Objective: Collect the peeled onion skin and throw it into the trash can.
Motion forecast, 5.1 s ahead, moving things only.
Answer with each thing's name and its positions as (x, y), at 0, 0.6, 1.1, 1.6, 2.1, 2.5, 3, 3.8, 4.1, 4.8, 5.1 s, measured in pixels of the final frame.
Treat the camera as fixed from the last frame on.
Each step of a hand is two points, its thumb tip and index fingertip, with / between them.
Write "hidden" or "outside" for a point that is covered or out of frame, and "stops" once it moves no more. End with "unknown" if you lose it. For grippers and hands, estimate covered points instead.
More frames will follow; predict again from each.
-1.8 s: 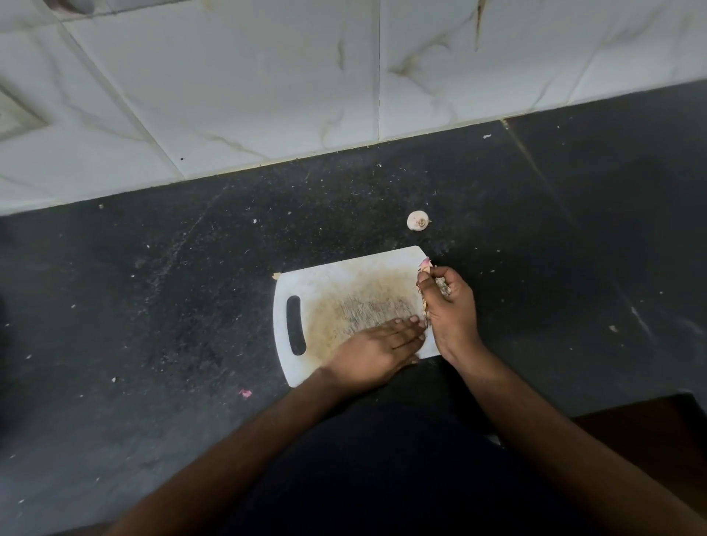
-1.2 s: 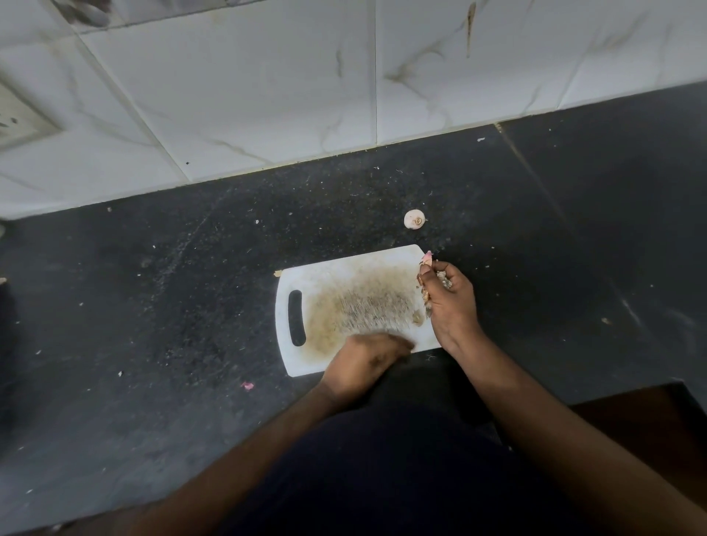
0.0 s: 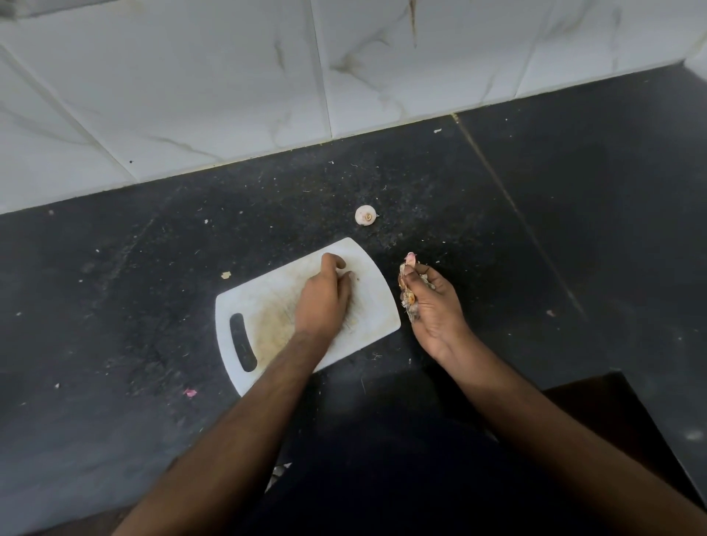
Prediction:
bunch of onion skins: (410, 287) (394, 281) (370, 277) (279, 306) (294, 303) (373, 277) (371, 279) (348, 283) (273, 297) (163, 439) (117, 494)
left hand: (346, 272)/(340, 268) (354, 268)/(352, 256) (297, 278)/(295, 269) (168, 350)/(199, 348) (198, 355)/(213, 356) (315, 300)/(295, 292) (331, 300)/(323, 305) (283, 292)/(283, 284) (195, 295)/(215, 290) outside outside
right hand: (402, 270)/(405, 268) (385, 262)/(386, 262) (341, 259)/(342, 258) (212, 314)/(207, 312) (227, 310)/(224, 311) (347, 265)/(348, 264) (353, 257)/(353, 254) (322, 258)/(316, 262) (224, 288)/(213, 297) outside outside

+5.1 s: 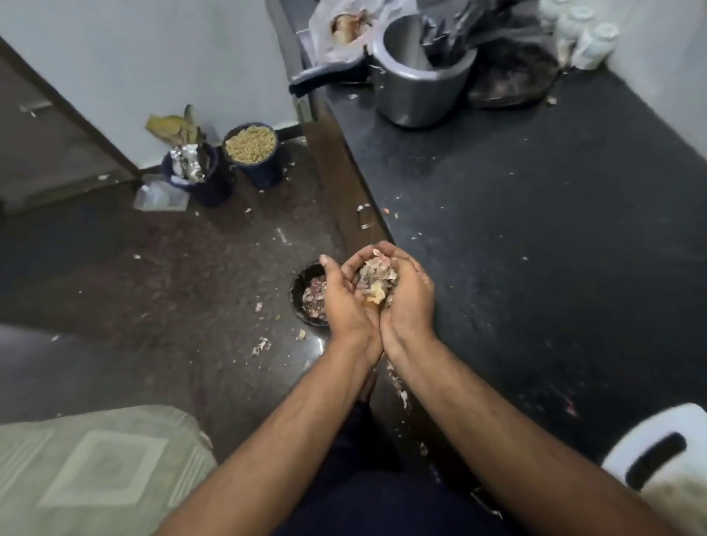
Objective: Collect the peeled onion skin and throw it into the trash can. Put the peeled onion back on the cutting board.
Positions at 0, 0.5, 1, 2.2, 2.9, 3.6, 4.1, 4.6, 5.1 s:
bunch of onion skins: (377, 280) (341, 282) (332, 294) (332, 294) (332, 294) (332, 294) (332, 294) hidden hidden
left hand: (329, 258)/(374, 257) (286, 238)/(316, 238) (272, 233)/(301, 239) (306, 214)/(310, 215) (487, 272)/(491, 263) (704, 492)/outside outside outside outside
right hand: (386, 269)/(377, 254) (328, 242)/(313, 238) (331, 236)/(325, 237) (348, 188)/(336, 197) (534, 294)/(526, 279) outside outside outside outside

